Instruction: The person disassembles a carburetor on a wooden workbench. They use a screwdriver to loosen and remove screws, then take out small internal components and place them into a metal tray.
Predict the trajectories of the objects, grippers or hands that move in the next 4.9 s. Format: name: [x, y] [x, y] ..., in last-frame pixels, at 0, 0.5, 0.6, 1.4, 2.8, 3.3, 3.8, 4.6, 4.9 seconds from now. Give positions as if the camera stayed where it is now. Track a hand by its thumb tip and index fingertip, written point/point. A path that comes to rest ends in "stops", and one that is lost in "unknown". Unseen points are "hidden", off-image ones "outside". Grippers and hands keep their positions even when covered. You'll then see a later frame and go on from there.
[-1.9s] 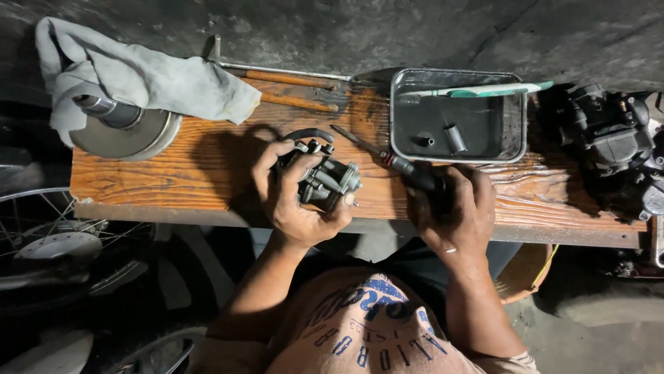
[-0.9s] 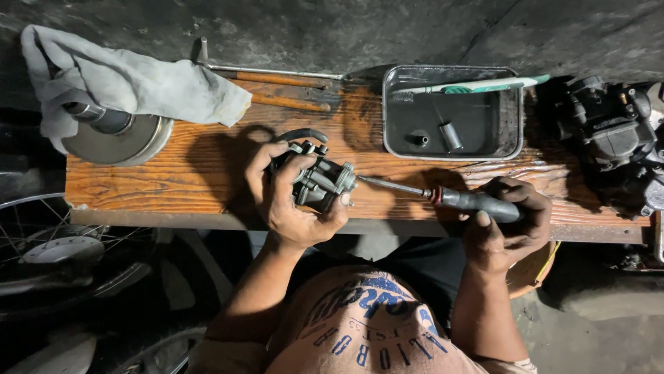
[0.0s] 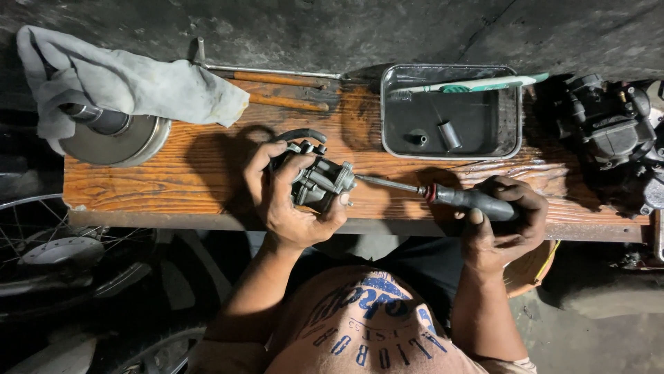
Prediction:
small grey metal carburetor with hose: [314, 178] [316, 177] [315, 177] [315, 176] [298, 181] stops
screwdriver with black and red handle: [442, 194] [441, 203] [440, 204] [445, 199] [433, 207] stops
left hand: [338, 195]/[306, 157] [338, 194]/[307, 156] [338, 194]/[307, 156] [357, 189]/[308, 156] [340, 205]/[289, 187] [337, 207]/[290, 194] [338, 203]/[296, 186] stops
right hand: [479, 212]/[505, 198] [473, 228]/[510, 216] [470, 232]/[512, 220] [489, 227]/[525, 202] [480, 238]/[499, 212] [491, 230]/[504, 202] [485, 223]/[498, 197] [487, 228]/[506, 199] [504, 225]/[501, 198]

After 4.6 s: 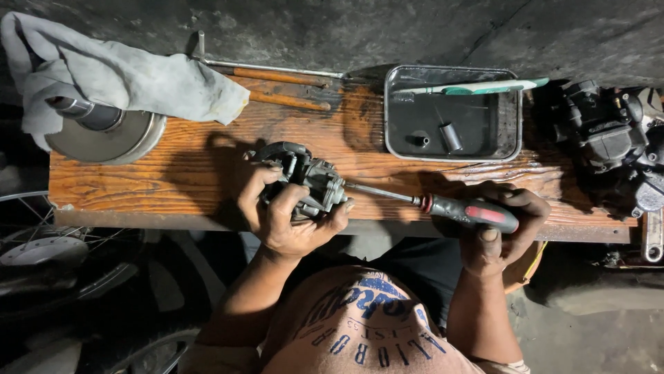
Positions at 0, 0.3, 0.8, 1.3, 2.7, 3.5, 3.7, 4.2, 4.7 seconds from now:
right hand: [491, 232]/[509, 202] [509, 228]/[503, 202] [509, 238]/[504, 201] [488, 233]/[512, 199] [489, 229]/[515, 196] [493, 231]/[505, 193] [503, 220]/[504, 192] [488, 238]/[505, 199] [487, 230]/[518, 197]

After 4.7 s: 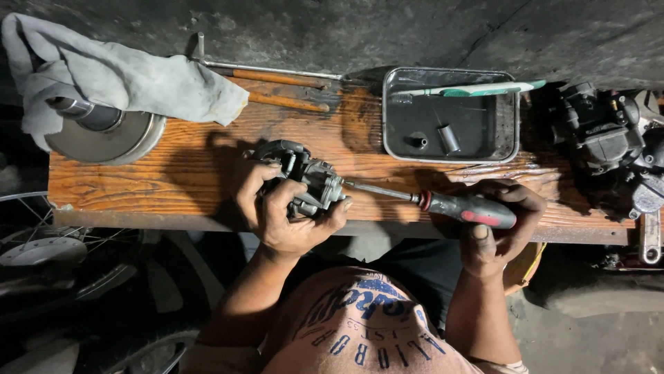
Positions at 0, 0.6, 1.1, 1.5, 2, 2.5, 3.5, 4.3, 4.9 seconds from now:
left hand: [346, 200]/[300, 192] [345, 203]/[299, 187] [355, 210]/[304, 170] [354, 206]/[308, 172] stops
right hand: [485, 230]/[516, 198] [481, 227]/[511, 196] [481, 228]/[508, 196] [484, 228]/[507, 197] [485, 228]/[504, 198] [479, 227]/[504, 196] [500, 227]/[507, 199] stops

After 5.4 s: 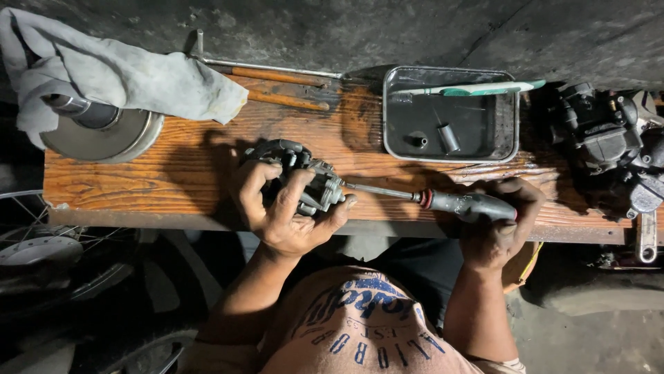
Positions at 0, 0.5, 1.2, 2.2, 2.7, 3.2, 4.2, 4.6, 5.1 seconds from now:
screwdriver with black and red handle: [437, 201] [436, 202] [437, 199] [435, 204] [442, 193] [409, 172] [401, 168] stops
left hand: [353, 200]/[309, 173] [351, 199]/[309, 174] [351, 201]/[309, 174] [349, 203]/[309, 174] [351, 202]/[309, 174] [350, 203]/[307, 176] [346, 205]/[315, 187] [353, 202]/[324, 188] [354, 204]/[328, 188]
right hand: [509, 221]/[505, 190] [492, 229]/[510, 191] [491, 230]/[505, 191] [464, 228]/[504, 200] [462, 220]/[499, 206] [426, 196]/[446, 179] [357, 192]/[354, 199] [354, 186]/[351, 193] [359, 182]/[356, 198]

